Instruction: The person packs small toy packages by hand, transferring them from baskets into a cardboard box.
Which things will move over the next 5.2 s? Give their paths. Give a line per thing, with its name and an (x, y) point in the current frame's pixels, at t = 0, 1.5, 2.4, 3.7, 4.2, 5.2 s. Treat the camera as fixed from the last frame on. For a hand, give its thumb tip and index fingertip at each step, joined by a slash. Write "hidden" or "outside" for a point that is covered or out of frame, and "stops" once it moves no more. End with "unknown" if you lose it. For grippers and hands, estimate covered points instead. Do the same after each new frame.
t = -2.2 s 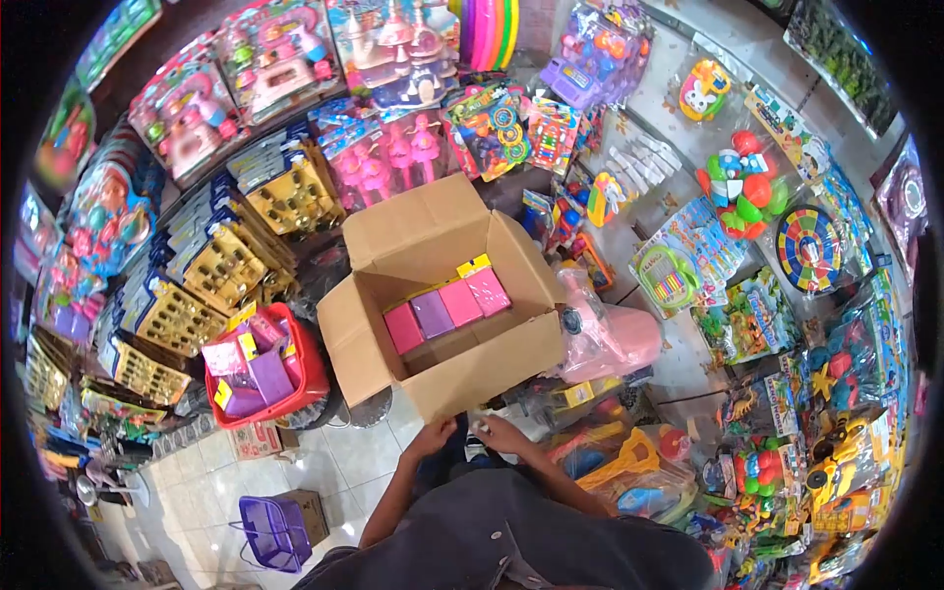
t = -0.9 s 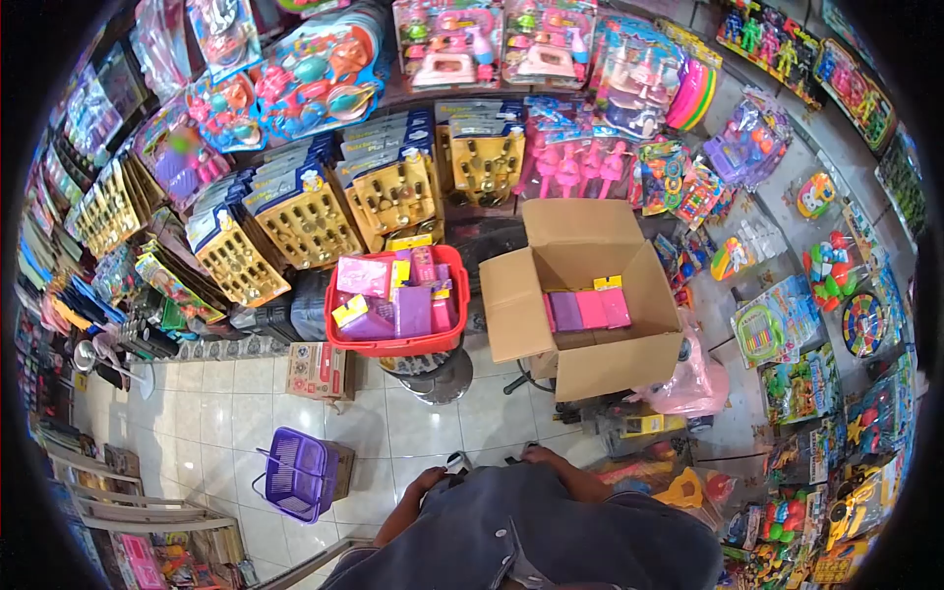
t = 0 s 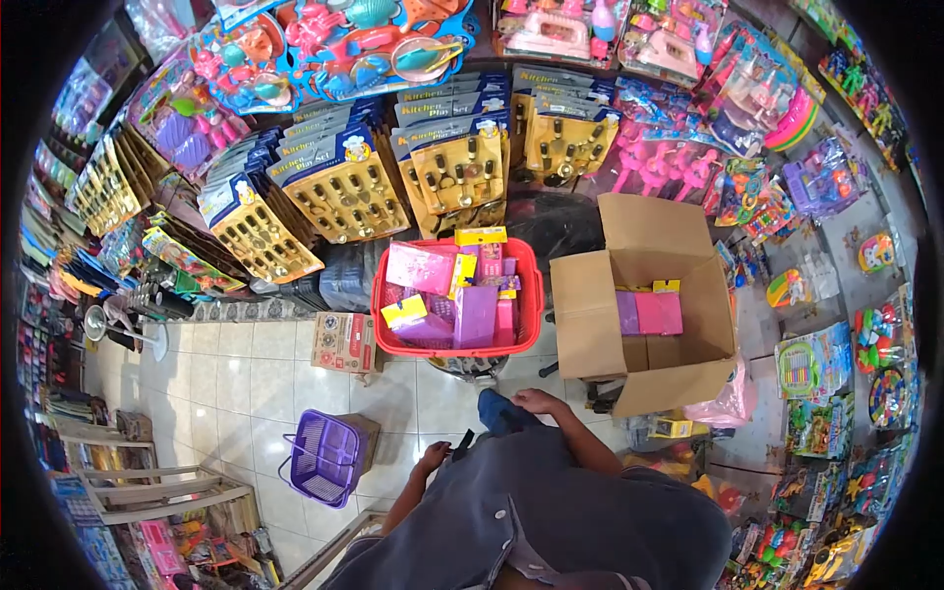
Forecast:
purple toy package with yellow header: (475, 316) (483, 312) (478, 302) (635, 442) (659, 433) (692, 339)
purple toy package with yellow header: (420, 324) (431, 322) (397, 301) (606, 415) (636, 406) (650, 328)
left hand: (451, 445)/(453, 442) (413, 326)/(400, 310) (369, 302)/(370, 296) (619, 398)/(614, 396) (644, 401)/(643, 383) (654, 316)/(648, 306)
right hand: (510, 401)/(514, 402) (484, 312)/(480, 300) (496, 314)/(508, 301) (644, 451)/(655, 427) (670, 435)/(671, 419) (698, 333)/(688, 329)

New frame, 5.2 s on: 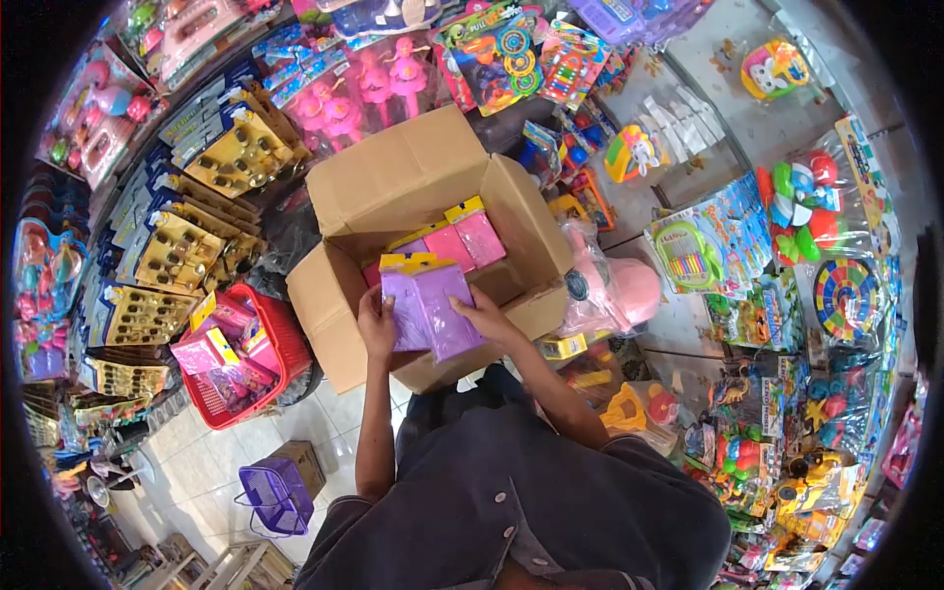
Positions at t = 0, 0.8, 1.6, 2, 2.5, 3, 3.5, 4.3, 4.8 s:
purple toy package with yellow header: (445, 310) (474, 287) (477, 293) stops
purple toy package with yellow header: (404, 305) (432, 325) (430, 319) (430, 315) (432, 318) (419, 322) stops
left hand: (390, 298)/(382, 287) (428, 312)/(431, 297) (434, 317)/(438, 301) (428, 319)/(433, 301) (432, 309)/(427, 303) (432, 332)/(427, 324) (434, 325)/(431, 318) (400, 416)/(404, 408) (373, 452)/(373, 441)
right hand: (452, 299)/(449, 290) (475, 297)/(474, 289) (460, 296)/(463, 292) (430, 299)/(433, 299) (437, 294)/(443, 298) (444, 305)/(443, 296) (450, 315)/(451, 310) (421, 419)/(418, 409) (432, 448)/(433, 446)

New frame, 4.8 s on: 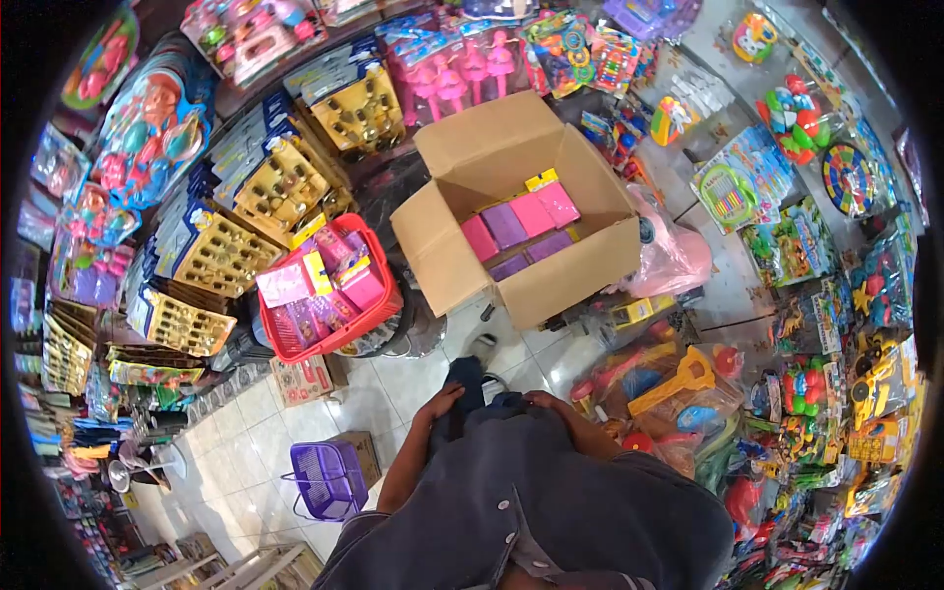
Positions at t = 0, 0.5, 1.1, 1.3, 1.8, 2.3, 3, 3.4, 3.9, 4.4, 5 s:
pink toy package with yellow header: (291, 280) (291, 280) (291, 280) (291, 280) (291, 280) (291, 280) (301, 289) (289, 282) (289, 299) (333, 338) (376, 345)
pink toy phone package with yellow header: (327, 245) (327, 245) (327, 245) (327, 245) (327, 245) (327, 245) (318, 256) (322, 246) (314, 276) (364, 337) (416, 353)
left hand: (464, 387)/(462, 383) (414, 422)/(421, 418) (360, 412)/(370, 424) (348, 409)/(353, 412) (315, 383)/(322, 386) (282, 325)/(295, 331) (280, 286)/(270, 265) (268, 287)/(254, 277) (257, 300)/(258, 302) (292, 330)/(297, 334) (337, 343)/(346, 346)
right hand: (518, 398)/(517, 400) (493, 385)/(497, 381) (424, 393)/(430, 390) (408, 381)/(415, 379) (313, 323)/(315, 329) (326, 256)/(328, 244) (327, 256)/(328, 233) (329, 243)/(333, 236) (321, 260)/(322, 256) (385, 325)/(367, 319) (439, 346)/(411, 337)

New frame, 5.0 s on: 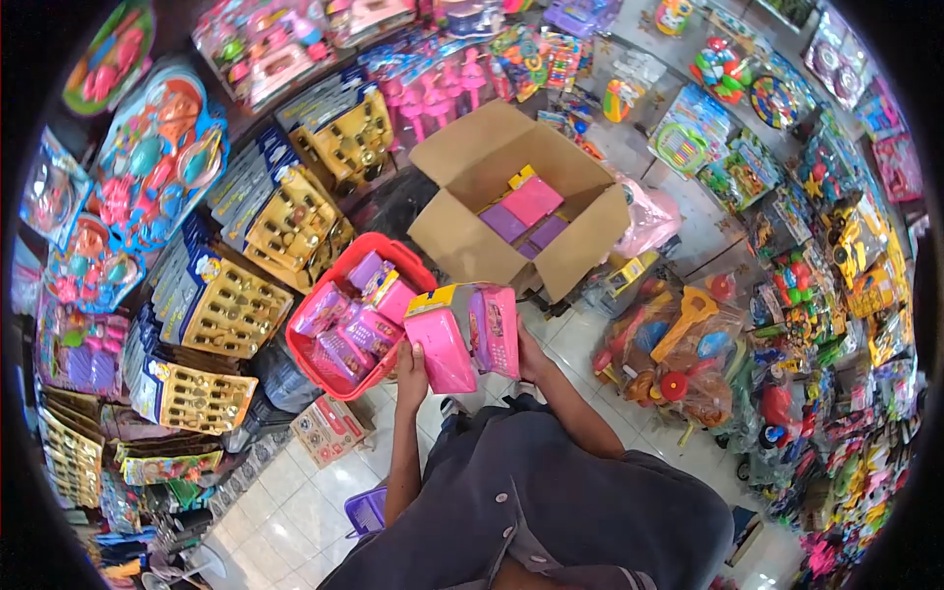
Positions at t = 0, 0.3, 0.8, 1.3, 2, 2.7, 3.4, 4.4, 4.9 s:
pink toy package with yellow header: (441, 345) (499, 328) (560, 316) (582, 294) (564, 193) (527, 219) (525, 253) (531, 252) (532, 249)
pink toy phone package with yellow header: (496, 330) (546, 320) (604, 315) (612, 288) (583, 184) (553, 202) (561, 218) (567, 211) (569, 215)
left hand: (416, 343)/(420, 348) (484, 326)/(484, 332) (552, 306)/(546, 309) (581, 278)/(573, 273) (580, 181)/(559, 163) (544, 217)/(515, 218) (533, 259)/(512, 237) (531, 256)/(519, 241) (531, 254)/(521, 241)
right hand: (519, 314)/(483, 319) (565, 306)/(539, 308) (616, 308)/(597, 305) (624, 285)/(611, 278) (590, 180)/(585, 175) (554, 192)/(553, 199) (565, 217)/(578, 225) (547, 236)/(546, 230) (557, 224)/(557, 211)

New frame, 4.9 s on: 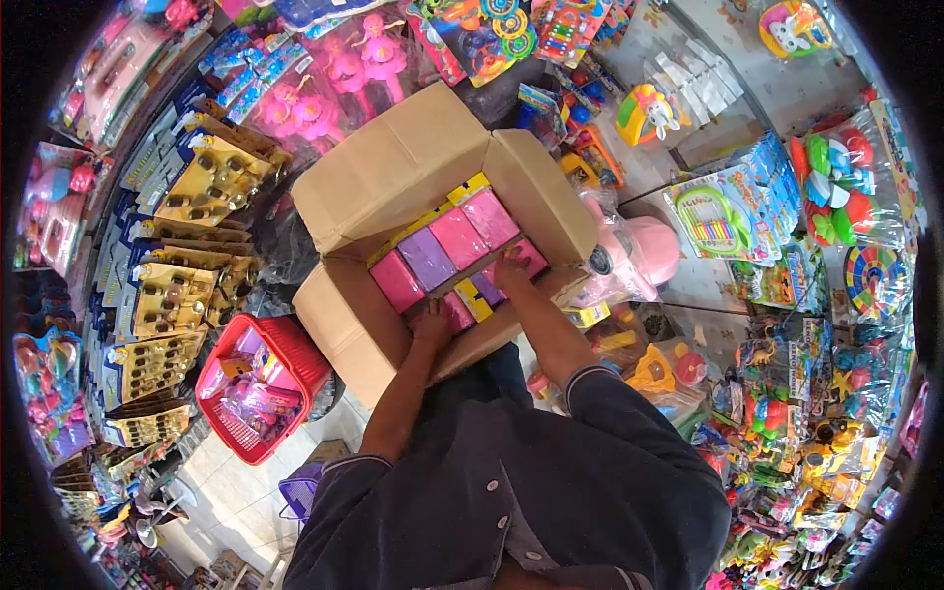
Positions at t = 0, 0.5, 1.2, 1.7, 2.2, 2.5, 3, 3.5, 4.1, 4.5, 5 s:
left hand: (446, 322)/(439, 299) (442, 325)/(436, 299) (442, 320)/(443, 310) (434, 348)/(439, 337) (439, 454)/(445, 443) (430, 465)/(433, 453) (386, 468)/(390, 459) (351, 474)/(358, 467) (326, 481)/(330, 470) (285, 484)/(296, 471) (247, 421)/(256, 410)
right hand: (496, 277)/(504, 251) (489, 273)/(503, 252) (462, 306)/(461, 298) (448, 337)/(445, 326) (447, 433)/(444, 421) (436, 475)/(437, 462) (433, 452)/(445, 444) (417, 443)/(421, 434) (372, 452)/(373, 446) (292, 466)/(291, 454) (268, 375)/(279, 351)

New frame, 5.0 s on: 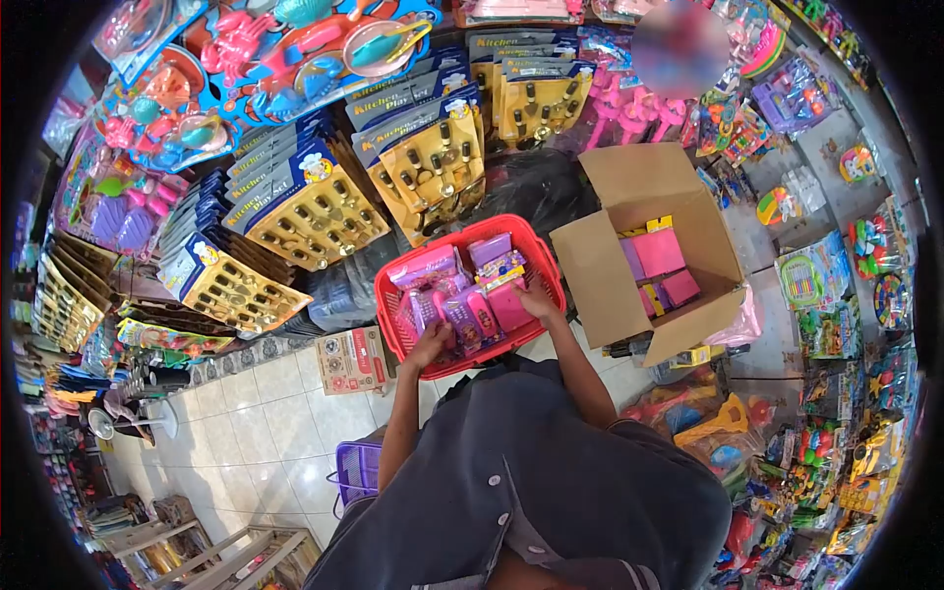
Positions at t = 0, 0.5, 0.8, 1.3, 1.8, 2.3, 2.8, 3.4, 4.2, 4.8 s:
pink toy package with yellow header: (509, 302) (510, 296) (509, 295) (502, 291) (525, 303) (550, 396) (592, 421) (700, 415) (722, 343) (703, 276)
purple toy phone package with yellow header: (425, 313) (434, 307) (437, 306) (438, 302) (452, 295) (503, 368) (553, 378) (673, 379) (697, 317) (662, 262)
left hand: (451, 322)/(448, 321) (458, 319)/(448, 306) (459, 323)/(451, 315) (451, 318)/(442, 308) (429, 315)/(421, 303) (470, 392)/(466, 381) (521, 380)/(524, 368) (671, 386)/(671, 362) (710, 328)/(699, 292) (681, 267)/(651, 260)
right hand: (512, 280)/(525, 267) (500, 292)/(515, 272) (506, 295)/(519, 270) (508, 304)/(523, 276) (552, 292)/(555, 282) (595, 382)/(569, 363) (635, 409)/(614, 389) (729, 409)/(713, 393) (745, 335)/(725, 325) (708, 272)/(704, 267)

